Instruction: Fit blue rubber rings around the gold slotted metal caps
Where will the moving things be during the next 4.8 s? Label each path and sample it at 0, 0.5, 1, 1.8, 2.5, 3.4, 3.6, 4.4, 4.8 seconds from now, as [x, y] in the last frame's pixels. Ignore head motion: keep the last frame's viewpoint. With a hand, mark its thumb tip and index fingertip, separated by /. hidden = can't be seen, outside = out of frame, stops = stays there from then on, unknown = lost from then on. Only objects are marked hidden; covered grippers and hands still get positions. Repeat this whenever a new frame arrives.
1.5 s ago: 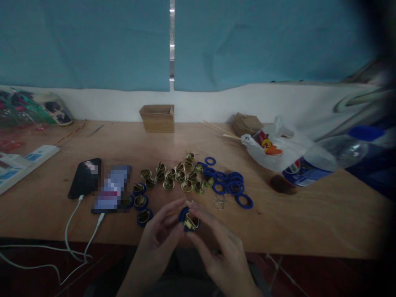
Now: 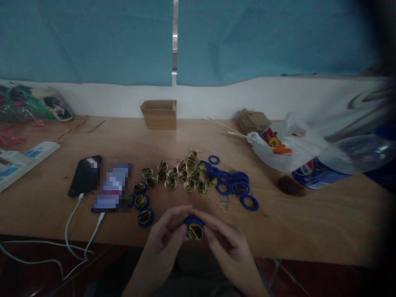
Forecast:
gold slotted metal cap: [194, 231] [188, 220] [176, 214] [180, 216] [185, 219] [191, 227] [189, 226] [191, 235] [190, 243]
blue rubber ring: [194, 226] [188, 216] [176, 215] [180, 217] [185, 220] [189, 228] [188, 226] [190, 235] [187, 243]
small wire spring clip: hidden hidden hidden [225, 198] [225, 211] [200, 218] [199, 218] hidden hidden
left hand: [186, 224]/[192, 210] [181, 211]/[185, 202] [181, 217]/[180, 211] [186, 226]/[181, 205] [192, 230]/[187, 208] [195, 239]/[179, 200] [193, 237]/[181, 202] [196, 253]/[187, 218] [195, 254]/[192, 231]
right hand: [204, 228]/[193, 212] [224, 213]/[224, 202] [218, 201]/[225, 203] [231, 196]/[231, 201] [230, 204]/[229, 209] [203, 212]/[202, 220] [202, 213]/[200, 222] [201, 240]/[205, 245] [203, 246]/[207, 257]

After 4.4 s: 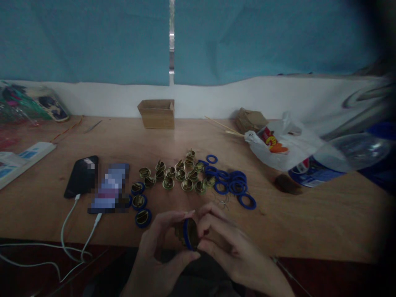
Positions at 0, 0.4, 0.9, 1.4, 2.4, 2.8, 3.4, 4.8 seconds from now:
gold slotted metal cap: [188, 234] [187, 243] [187, 252] [187, 251] [188, 234] [189, 234] [186, 228] hidden
blue rubber ring: [187, 234] [184, 243] [185, 253] [183, 251] [185, 234] [186, 234] [189, 225] hidden
left hand: [193, 253]/[185, 218] [192, 253]/[189, 231] [179, 257]/[179, 263] [178, 252]/[173, 272] [180, 244]/[184, 245] [181, 243]/[184, 244] [181, 229]/[194, 215] [170, 184]/[168, 177]
right hand: [198, 239]/[202, 245] [200, 246]/[204, 256] [203, 246]/[194, 262] [200, 247]/[193, 263] [197, 249]/[195, 260] [191, 253]/[193, 244] [191, 228]/[188, 235] [234, 191]/[238, 183]

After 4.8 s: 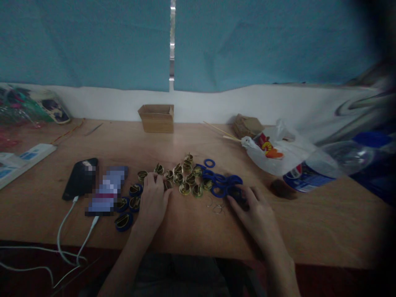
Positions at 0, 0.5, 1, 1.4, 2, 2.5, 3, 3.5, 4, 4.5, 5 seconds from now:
gold slotted metal cap: [166, 185] [182, 209] [188, 218] [187, 217] [190, 219] [192, 219] [191, 218] [192, 220] [189, 220] [192, 221] [194, 223]
blue rubber ring: [236, 193] [234, 200] [188, 217] [185, 215] [188, 218] [189, 218] [189, 216] [190, 218] [188, 218] [188, 220] [192, 220]
left hand: [168, 187]/[166, 181] [189, 216]/[180, 203] [190, 228]/[186, 207] [181, 217]/[177, 199] [184, 220]/[180, 202] [185, 219]/[180, 205] [185, 219]/[182, 205] [184, 220]/[182, 207] [182, 220]/[182, 206] [179, 220]/[181, 203] [187, 225]/[191, 211]
right hand: [230, 195]/[234, 187] [230, 207]/[234, 194] [193, 229]/[190, 208] [193, 228]/[189, 206] [200, 225]/[194, 207] [199, 227]/[194, 210] [198, 226]/[194, 208] [200, 227]/[196, 210] [199, 225]/[196, 210] [198, 229]/[194, 210] [202, 220]/[198, 208]

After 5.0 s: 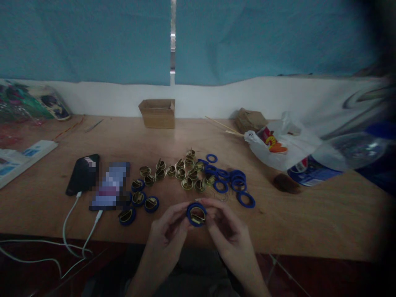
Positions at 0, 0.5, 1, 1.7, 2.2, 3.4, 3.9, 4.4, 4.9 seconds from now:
gold slotted metal cap: [197, 217] [194, 216] [193, 217] [192, 216] [190, 224] [179, 214] stops
blue rubber ring: [197, 214] [194, 214] [192, 212] [190, 211] [190, 220] [179, 214] stops
left hand: [190, 219]/[194, 205] [190, 218]/[192, 209] [191, 218]/[190, 211] [188, 219]/[185, 214] [183, 216]/[187, 217] [186, 222]/[181, 206] stops
right hand: [205, 214]/[201, 203] [202, 211]/[199, 205] [203, 213]/[199, 202] [198, 216]/[188, 208] [200, 220]/[187, 211] [210, 199]/[212, 193] [210, 198]/[212, 191] [212, 198]/[211, 191] [210, 199]/[206, 199]

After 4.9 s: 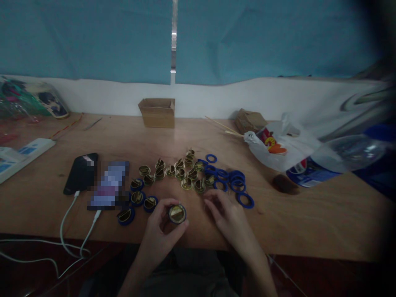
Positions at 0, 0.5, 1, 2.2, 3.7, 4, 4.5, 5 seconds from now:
gold slotted metal cap: [177, 214] [182, 221] [188, 226] [193, 219] [199, 238] [197, 241] [200, 234] [202, 220]
blue rubber ring: [177, 214] [181, 225] [184, 230] [192, 218] [200, 238] [199, 240] [195, 237] [205, 217]
small wire spring clip: [205, 198] [201, 208] [204, 221] [215, 211] hidden hidden hidden hidden
left hand: [184, 220]/[179, 205] [195, 216]/[194, 227] [201, 221]/[203, 236] [195, 233]/[190, 196] [203, 248]/[207, 220] [204, 250]/[207, 225] [195, 243]/[206, 217] [189, 239]/[201, 230]
right hand: [210, 199]/[205, 199] [203, 208]/[206, 217] [206, 218]/[206, 226] [217, 208]/[211, 222] [209, 238]/[210, 245] [208, 241]/[209, 242] [206, 245]/[210, 243] [209, 236]/[209, 243]

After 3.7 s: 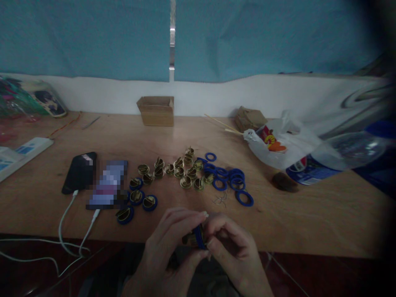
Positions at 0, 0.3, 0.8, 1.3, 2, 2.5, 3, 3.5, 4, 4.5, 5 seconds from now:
gold slotted metal cap: [198, 237] [196, 239] [199, 233] [202, 219] [195, 220] [196, 220] [180, 208] [166, 198] [154, 189] stops
blue rubber ring: [199, 237] [198, 239] [194, 236] [204, 217] [193, 218] [197, 219] [171, 205] [163, 198] [155, 191] stops
gold slotted metal cap: [186, 181] [186, 181] [186, 181] [186, 181] [186, 181] [186, 181] [186, 181] [186, 181] [187, 182] [184, 195] [183, 209]
blue rubber ring: [244, 197] [244, 197] [244, 197] [244, 197] [244, 197] [244, 197] [244, 197] [246, 198] [252, 203] [257, 197] [205, 213]
left hand: [202, 247]/[206, 219] [203, 248]/[206, 224] [194, 242]/[205, 216] [188, 238]/[200, 230] [192, 233]/[181, 205] [193, 230]/[189, 203] [163, 211]/[173, 200] [154, 197]/[163, 179] [188, 184]/[185, 178] [185, 198]/[186, 189] [194, 218]/[185, 201]
right hand: [208, 236]/[209, 244] [207, 240]/[208, 241] [205, 244]/[209, 242] [208, 235]/[208, 242] [198, 235]/[193, 216] [195, 213]/[198, 203] [236, 213]/[236, 209] [252, 202]/[256, 198] [244, 202]/[253, 197] [257, 202]/[256, 185] [202, 223]/[209, 210]

